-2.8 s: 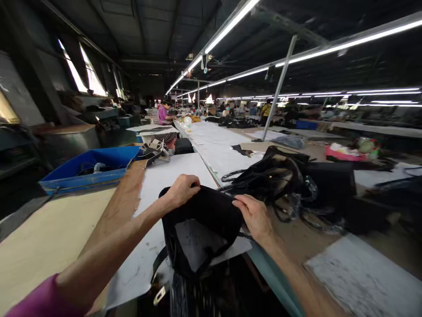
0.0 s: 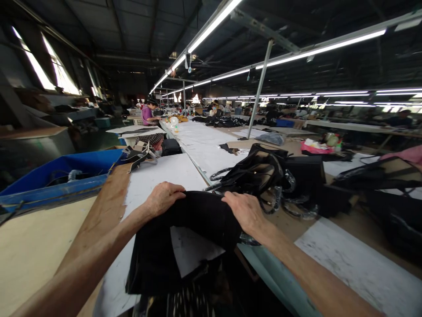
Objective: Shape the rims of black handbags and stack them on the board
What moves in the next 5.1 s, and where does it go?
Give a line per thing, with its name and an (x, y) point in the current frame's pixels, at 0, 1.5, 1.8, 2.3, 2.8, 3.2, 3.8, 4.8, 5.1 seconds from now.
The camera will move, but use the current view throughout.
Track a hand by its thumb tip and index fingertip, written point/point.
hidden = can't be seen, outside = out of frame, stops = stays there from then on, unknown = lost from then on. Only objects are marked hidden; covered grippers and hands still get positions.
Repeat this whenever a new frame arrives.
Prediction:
black handbag: (188, 231) (201, 246) (207, 239) (205, 236) (203, 231) (203, 232) (206, 241) stops
left hand: (185, 194)/(187, 197) (185, 204)/(192, 192) (186, 198)/(192, 195) (186, 193)/(186, 196) (184, 191)/(187, 194) (183, 192)/(188, 187) (168, 253)/(152, 226) (147, 229)/(157, 221) (149, 222)/(155, 222)
right hand: (225, 200)/(229, 204) (202, 200)/(203, 197) (206, 198)/(207, 197) (201, 195)/(205, 199) (198, 193)/(202, 191) (191, 191)/(192, 193) (197, 194)/(203, 198) (215, 204)/(217, 204) (215, 204)/(218, 205)

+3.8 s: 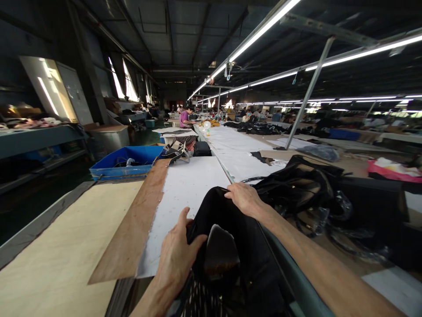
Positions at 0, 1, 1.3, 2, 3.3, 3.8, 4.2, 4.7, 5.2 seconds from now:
black handbag: (234, 238) (235, 238) (235, 237) (227, 231) (222, 237) (221, 235) (222, 233) (222, 233) (224, 237)
left hand: (201, 236)/(189, 211) (186, 211)/(192, 208) (188, 206)/(191, 209) (190, 211)/(193, 213) (191, 219)/(194, 214) (194, 217)/(196, 212) (194, 212)/(196, 214) (194, 212)/(197, 215) (216, 207)/(218, 208)
right hand: (228, 193)/(233, 199) (245, 206)/(246, 208) (246, 206)/(247, 209) (235, 211)/(221, 198) (216, 209)/(216, 215) (218, 205)/(218, 208) (217, 202)/(217, 205) (218, 202)/(218, 206) (222, 203)/(217, 200)

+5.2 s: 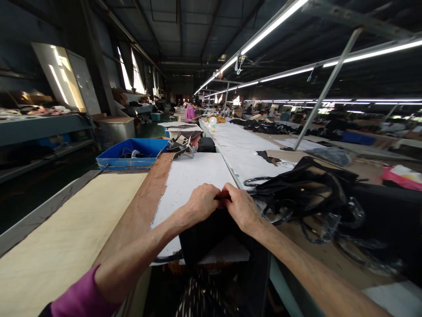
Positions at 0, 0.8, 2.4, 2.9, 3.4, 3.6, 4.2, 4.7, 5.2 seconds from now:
black handbag: (228, 236) (244, 234) (245, 234) (241, 237) (240, 236) (238, 234) (233, 230) (231, 228) (223, 234)
left hand: (221, 205)/(223, 206) (222, 201)/(226, 203) (240, 201)/(241, 205) (240, 201)/(243, 204) (238, 200)/(241, 203) (237, 197)/(240, 202) (210, 209)/(210, 197) (194, 210)/(195, 215) (194, 208)/(195, 216)
right hand: (227, 201)/(223, 198) (249, 204)/(249, 209) (249, 204)/(244, 207) (250, 222)/(246, 211) (255, 208)/(258, 215) (252, 210)/(256, 213) (239, 200)/(245, 209) (238, 199)/(243, 206) (202, 202)/(205, 210)

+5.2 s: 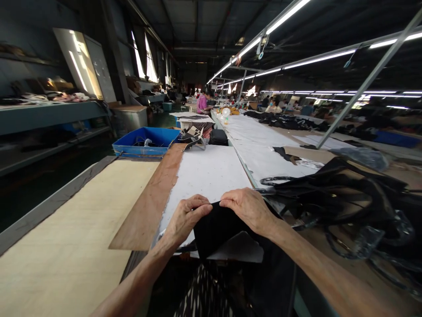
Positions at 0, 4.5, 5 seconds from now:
black handbag: (326, 192) (353, 203) (337, 209)
left hand: (212, 206)/(213, 215) (331, 191)/(326, 187) (309, 222)/(312, 211)

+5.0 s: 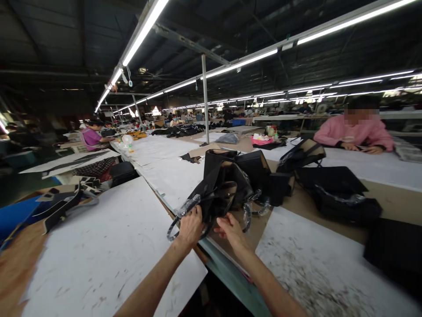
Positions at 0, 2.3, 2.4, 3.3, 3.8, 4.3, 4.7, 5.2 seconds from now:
black handbag: (212, 195) (82, 305) (89, 299) outside outside outside (97, 309) (111, 303)
left hand: (201, 221)/(200, 209) outside outside outside outside/(89, 285) (89, 288)/(99, 274) (91, 277)/(89, 280) (99, 245)/(103, 242)
right hand: (219, 217)/(221, 214) (95, 262)/(88, 245) (110, 251)/(109, 230) outside (122, 277)/(133, 247) (121, 288)/(120, 268) (140, 267)/(135, 262) (139, 264)/(136, 258)

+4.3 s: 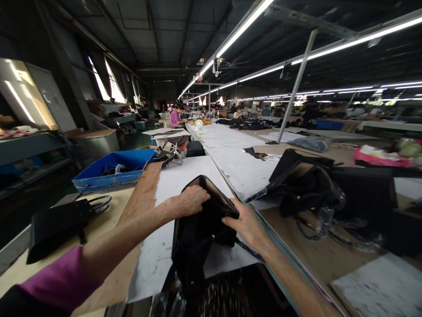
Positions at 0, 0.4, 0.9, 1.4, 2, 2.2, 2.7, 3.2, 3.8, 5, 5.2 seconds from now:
black handbag: (203, 229) (211, 222) (217, 224) (218, 222) (229, 236) (231, 237) (228, 236) (230, 237) (229, 239) stops
left hand: (204, 208)/(207, 204) (206, 204)/(204, 204) (208, 188)/(209, 187) (210, 187)/(210, 187) (214, 187)/(215, 191) (213, 188)/(214, 190) (214, 187)/(214, 189) (213, 188)/(214, 189) (211, 187)/(213, 190) (208, 186)/(210, 183) (205, 184)/(211, 182)
right hand: (227, 219)/(224, 208) (239, 215)/(233, 210) (240, 213)/(235, 208) (238, 212)/(231, 208) (249, 210)/(242, 199) (251, 206)/(249, 196) (250, 200)/(246, 200) (250, 199)/(246, 201) (232, 191)/(232, 196) (220, 187)/(220, 192) (220, 187)/(220, 193)

